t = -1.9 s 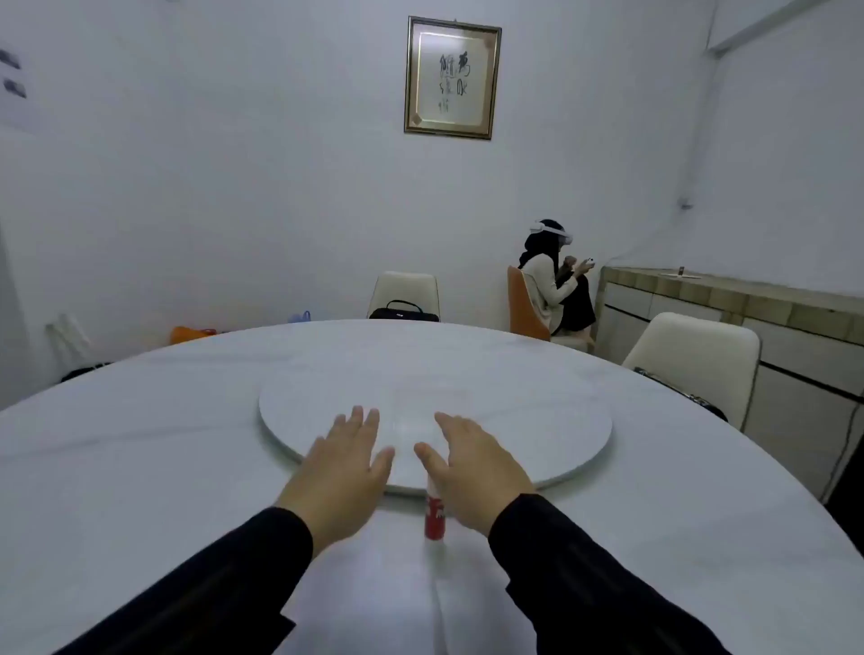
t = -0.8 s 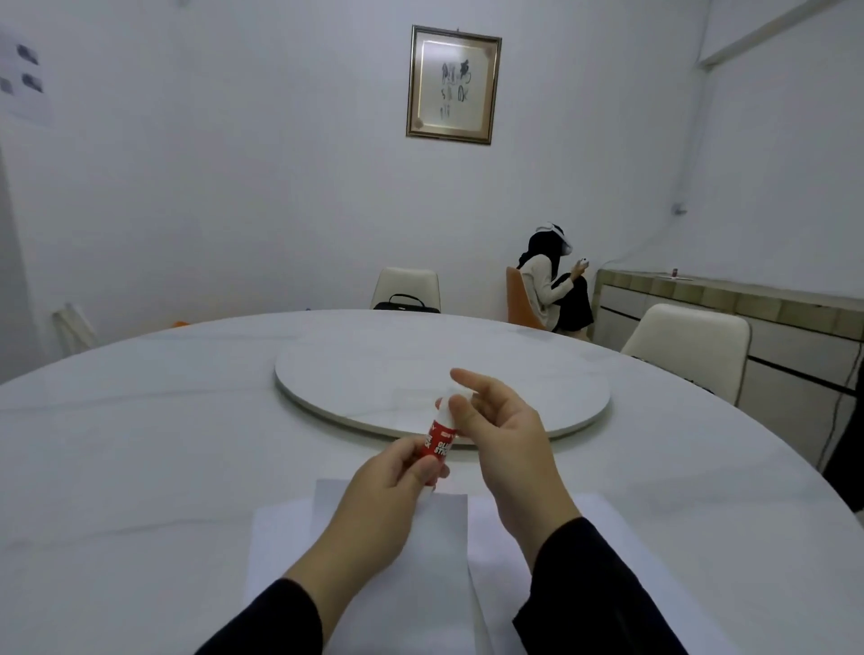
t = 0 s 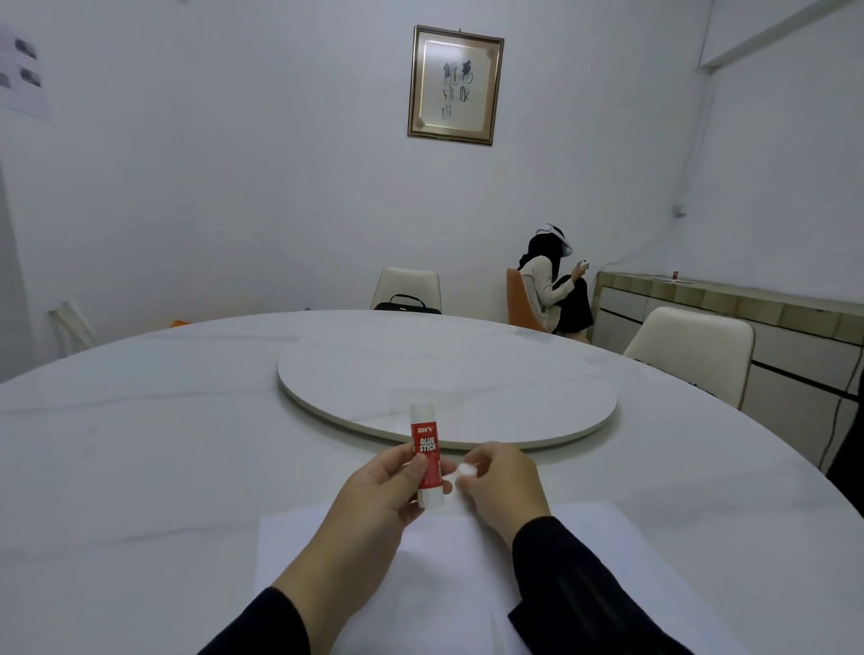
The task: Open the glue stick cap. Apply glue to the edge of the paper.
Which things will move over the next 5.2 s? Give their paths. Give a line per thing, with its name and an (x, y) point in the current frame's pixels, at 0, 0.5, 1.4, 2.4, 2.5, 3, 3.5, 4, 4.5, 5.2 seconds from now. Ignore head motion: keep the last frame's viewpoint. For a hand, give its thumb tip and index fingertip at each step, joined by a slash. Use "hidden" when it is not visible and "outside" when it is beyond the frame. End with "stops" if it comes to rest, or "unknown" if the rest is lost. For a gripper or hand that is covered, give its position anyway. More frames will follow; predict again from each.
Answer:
red and white glue stick: (427, 455) (422, 428) (427, 426) (424, 427) (424, 427) (539, 435) (468, 455) (422, 469) (460, 562) (558, 542)
white paper sheet: (391, 587) (391, 587) (391, 587) (391, 587) (391, 587) (385, 625) (380, 614) (387, 615) (379, 602) (333, 610)
white paper sheet: hidden hidden hidden hidden hidden hidden (267, 541) (266, 539) (266, 539) outside
left hand: (426, 458)/(446, 454) (422, 434)/(433, 421) (420, 432)/(439, 416) (424, 441)/(442, 427) (425, 441)/(443, 426) (441, 604)/(441, 529) (422, 564)/(412, 498) (397, 547)/(401, 493) (395, 548)/(396, 497) (368, 598)/(368, 531)
right hand: (460, 475)/(464, 461) (406, 463)/(427, 457) (449, 446)/(408, 510) (434, 464)/(424, 485) (446, 451)/(410, 486) (561, 428)/(564, 439) (469, 440)/(463, 449) (413, 459)/(418, 468) (449, 553)/(457, 565) (560, 519)/(552, 539)

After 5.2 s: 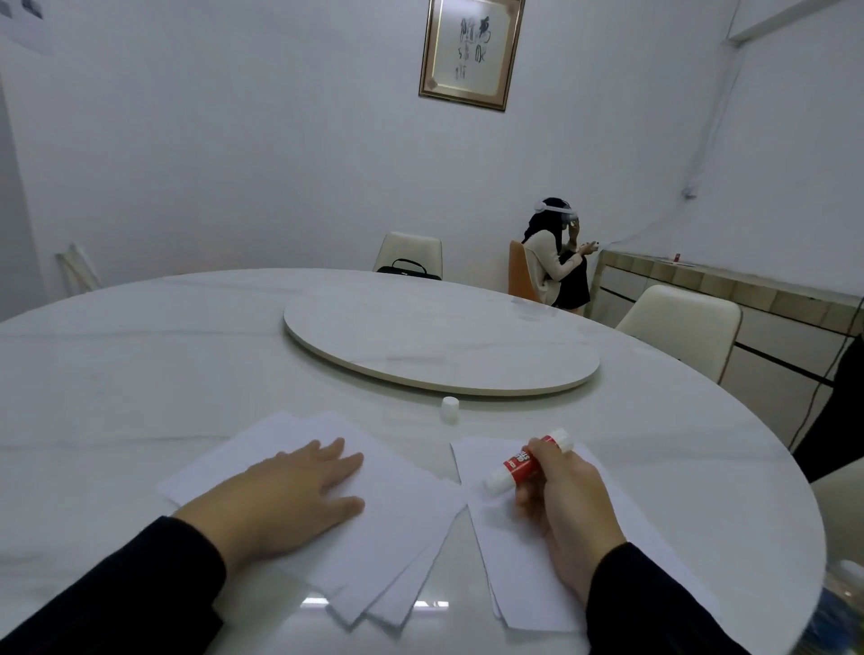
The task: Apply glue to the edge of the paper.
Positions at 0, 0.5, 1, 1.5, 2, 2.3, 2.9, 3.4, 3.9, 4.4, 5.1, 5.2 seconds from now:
red and white glue stick: (527, 463) (492, 420) (432, 431) (502, 468) (518, 440) (425, 397) (429, 447) (474, 534) (509, 432) (428, 412) (478, 467) (530, 380)
white paper sheet: (331, 511) (324, 506) (327, 503) (307, 505) (365, 514) (369, 514) (370, 514) (352, 519) (311, 508) (303, 497) stops
white paper sheet: (398, 574) (450, 522) (459, 531) (438, 496) (390, 624) (383, 625) (383, 625) (383, 625) (438, 539) (447, 516) (449, 523) (449, 523)
left hand: (363, 493)/(364, 446) (422, 492)/(410, 460) (406, 491)/(411, 441) (390, 468)/(390, 424) (402, 482)/(392, 450) (407, 485)/(401, 432) (405, 486)/(402, 434) (403, 484)/(395, 434) (382, 496)/(380, 458) (402, 489)/(393, 437) stops
right hand: (529, 443)/(521, 458) (488, 412)/(483, 419) (431, 429)/(429, 432) (504, 451)/(501, 462) (518, 425)/(517, 432) (425, 388)/(427, 391) (425, 443)/(426, 442) (476, 536)/(462, 522) (510, 422)/(507, 419) (422, 408)/(423, 409) (474, 469)/(476, 453) (526, 404)/(544, 390)

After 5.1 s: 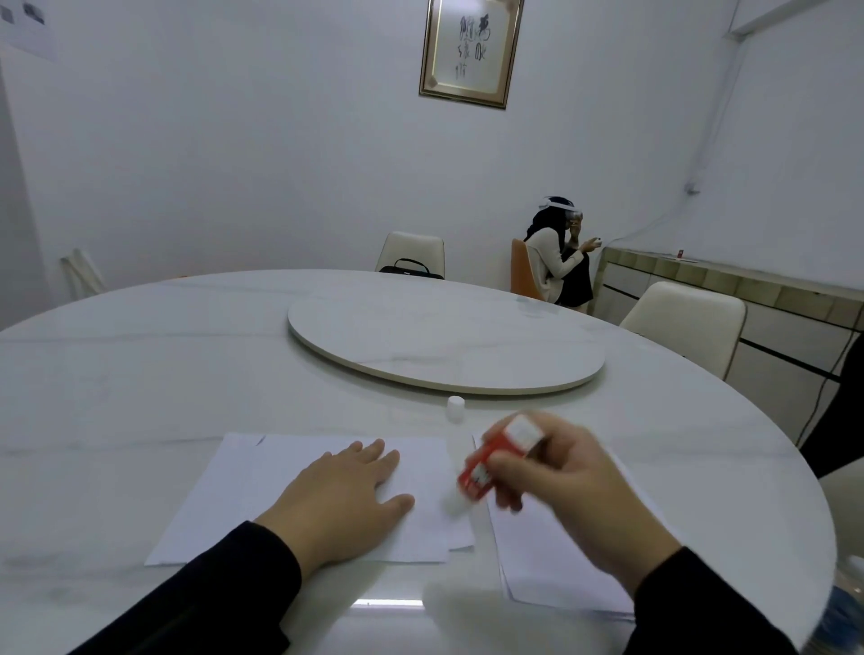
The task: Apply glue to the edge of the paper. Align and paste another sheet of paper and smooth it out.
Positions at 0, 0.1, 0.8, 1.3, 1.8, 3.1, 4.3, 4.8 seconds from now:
red and white glue stick: (489, 466) (539, 378) (436, 393) stops
white paper sheet: (313, 497) (311, 497) (332, 494) (340, 499) (382, 568) stops
white paper sheet: (574, 527) (574, 527) (574, 527) (577, 504) (634, 497) (339, 304) (388, 478) (393, 490)
white paper sheet: (460, 529) (460, 529) (479, 546) (451, 579) (451, 579) (451, 579) (451, 579) hidden
left hand: (411, 487)/(401, 435) (413, 487)/(403, 436) (426, 498)/(411, 438) (441, 485)/(419, 436) (468, 492)/(447, 439) (308, 318)/(318, 294) (284, 461)/(288, 442) (276, 478)/(281, 462)
right hand: (484, 468)/(486, 452) (535, 402)/(553, 388) (420, 409)/(436, 388) (558, 507)/(568, 450) (618, 509)/(626, 435) (559, 496)/(549, 469) (472, 474)/(492, 485) (473, 490)/(492, 492)

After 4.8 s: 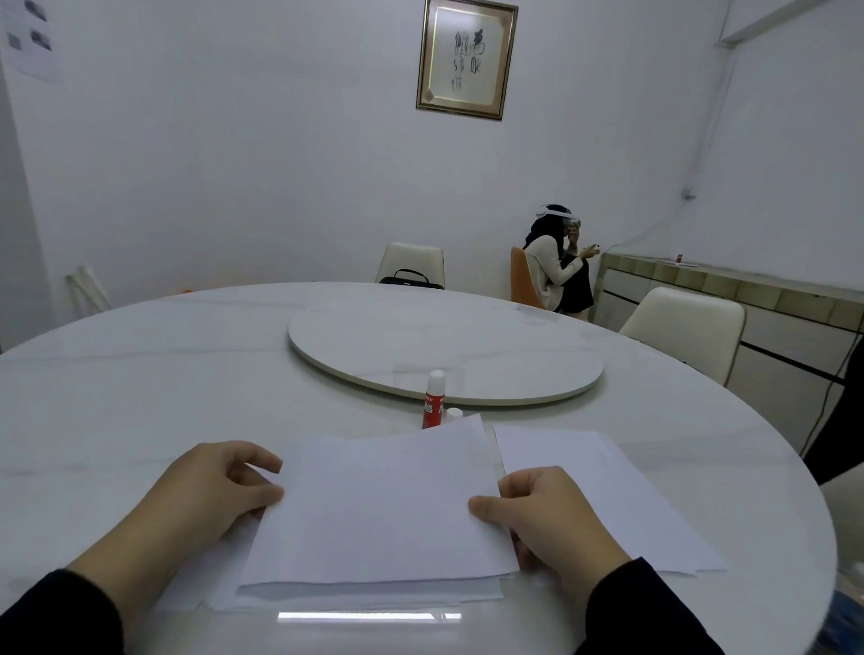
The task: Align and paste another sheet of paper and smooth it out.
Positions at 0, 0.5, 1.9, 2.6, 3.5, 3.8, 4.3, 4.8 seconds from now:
white paper sheet: (371, 590) (371, 590) (371, 590) (371, 590) (371, 590) (372, 517) (425, 497) (520, 353)
white paper sheet: (385, 509) (381, 517) (389, 522) (389, 524) (384, 522) (383, 518) (435, 502) (523, 353)
left hand: (276, 495)/(280, 479) (274, 503)/(280, 484) (383, 516)/(382, 448) (366, 543)/(352, 449) (370, 552)/(353, 450) (372, 548)/(353, 450) (320, 471)/(317, 437) (362, 520)/(340, 438)
right hand: (471, 503)/(490, 505) (470, 514)/(485, 522) (405, 545)/(412, 455) (422, 543)/(441, 457) (436, 502)/(453, 432) (444, 473)/(451, 440) (499, 423)/(508, 434) (568, 374)/(568, 374)

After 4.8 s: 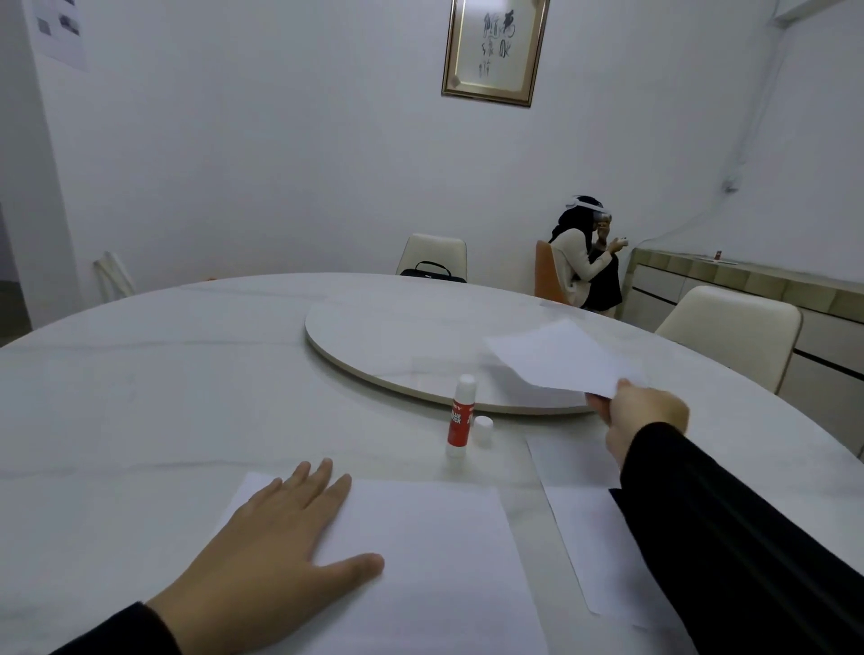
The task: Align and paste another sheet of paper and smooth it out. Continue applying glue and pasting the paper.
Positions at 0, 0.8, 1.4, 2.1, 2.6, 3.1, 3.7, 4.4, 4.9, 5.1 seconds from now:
red and white glue stick: (460, 417) (461, 418) (574, 427) (595, 419) (589, 422) (547, 437) (515, 466) (681, 503) (581, 439) (524, 443)
white paper sheet: (564, 359) (543, 391) stops
white paper sheet: (564, 358) (543, 391) stops
white paper sheet: (391, 567) (391, 567) (393, 550) (417, 520) (425, 553) (435, 550) (429, 552) (426, 584) (449, 618) (438, 597)
white paper sheet: hidden hidden hidden (448, 585) (293, 641) (255, 530) (255, 530) outside (322, 536) (310, 530)
left hand: (378, 552)/(356, 449) (388, 515)/(389, 450) (390, 499)/(372, 423) (387, 429)/(394, 427) (405, 483)/(400, 468) (489, 527)/(487, 463) (478, 519)/(483, 467) (463, 530)/(444, 480) (486, 530)/(475, 477) (471, 521)/(457, 459)
right hand: (613, 383)/(612, 381) (441, 424)/(454, 421) (555, 415)/(555, 415) (577, 401)/(567, 407) (564, 409)/(559, 411) (529, 429)/(537, 415) (502, 452)/(506, 452) (667, 487)/(656, 473) (565, 426)/(570, 418) (512, 436)/(517, 430)

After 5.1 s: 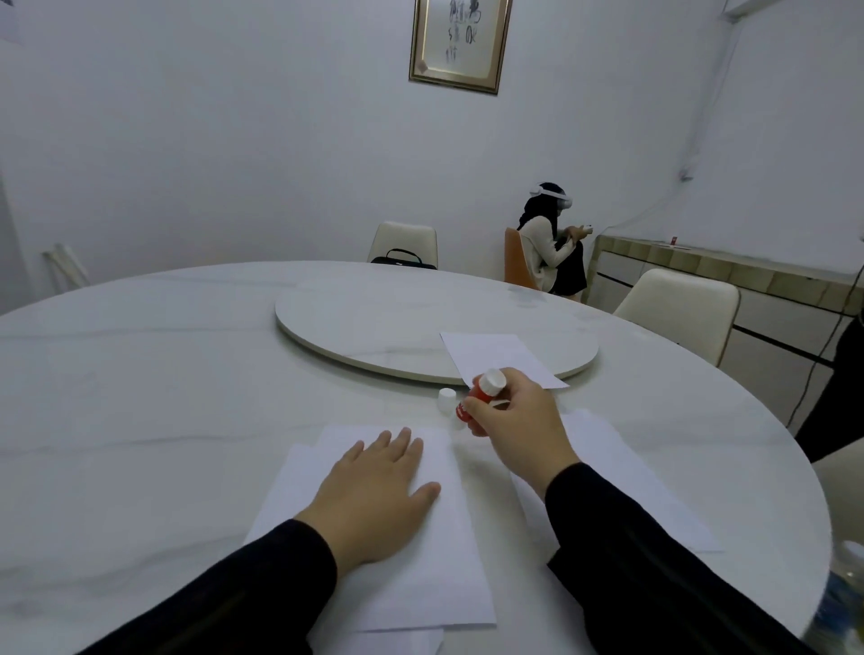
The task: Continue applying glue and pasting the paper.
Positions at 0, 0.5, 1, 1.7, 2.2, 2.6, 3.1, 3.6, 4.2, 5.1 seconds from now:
red and white glue stick: (475, 400) (452, 416) (484, 531) (615, 428) (472, 410) (444, 424) (474, 506) (562, 444) (443, 408) (555, 496)
white paper sheet: (398, 527) (398, 525) (387, 523) (355, 497) (336, 510) (334, 511) (336, 508) (370, 525) (386, 526) (372, 525)
white paper sheet: (286, 493) (286, 493) (286, 493) (425, 596) (469, 592) (447, 602) (447, 602) (471, 486) (469, 502) (469, 502)
left hand: (433, 475)/(421, 424) (418, 466)/(421, 426) (418, 467)/(419, 426) (402, 510)/(384, 452) (436, 471)/(428, 429) (418, 481)/(421, 434) (419, 486)/(424, 435) (408, 478)/(392, 454) (422, 480)/(422, 427) (416, 486)/(427, 438)
right hand: (469, 399)/(473, 393) (448, 411)/(453, 414) (474, 528)/(479, 523) (618, 417)/(609, 412) (466, 404)/(471, 405) (444, 424)/(447, 425) (458, 490)/(471, 491) (566, 426)/(560, 431) (437, 408)/(440, 407) (531, 507)/(541, 486)

